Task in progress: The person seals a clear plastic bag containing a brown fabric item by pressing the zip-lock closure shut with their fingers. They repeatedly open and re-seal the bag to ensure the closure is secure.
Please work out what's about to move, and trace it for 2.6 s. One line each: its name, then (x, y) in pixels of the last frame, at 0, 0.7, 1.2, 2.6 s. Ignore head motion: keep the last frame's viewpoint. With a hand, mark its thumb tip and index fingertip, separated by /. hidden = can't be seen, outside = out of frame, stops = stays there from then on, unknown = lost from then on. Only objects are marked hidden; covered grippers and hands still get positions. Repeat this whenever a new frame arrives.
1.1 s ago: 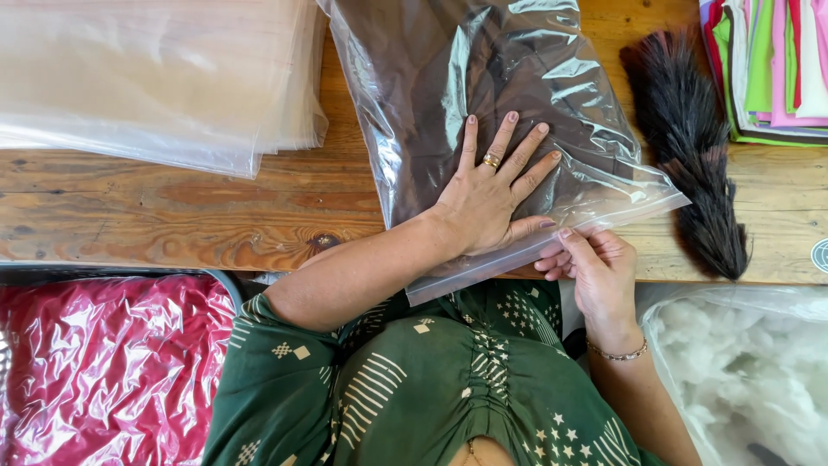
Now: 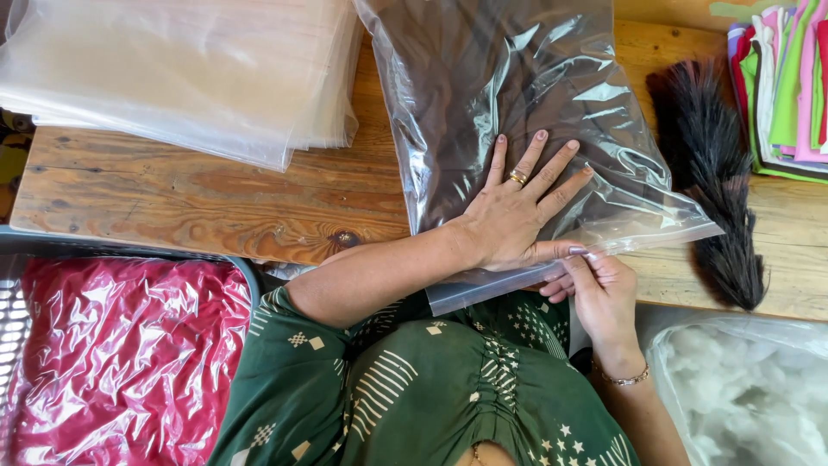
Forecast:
clear zip bag with brown fabric: (520, 123) (536, 169) (524, 156) (507, 158)
left hand: (582, 250)/(592, 168) (570, 266)/(552, 183) (493, 182)/(471, 118) (461, 111)/(407, 109)
right hand: (569, 248)/(556, 260) (687, 204)/(683, 200) (591, 211)/(615, 180) (602, 177)/(598, 191)

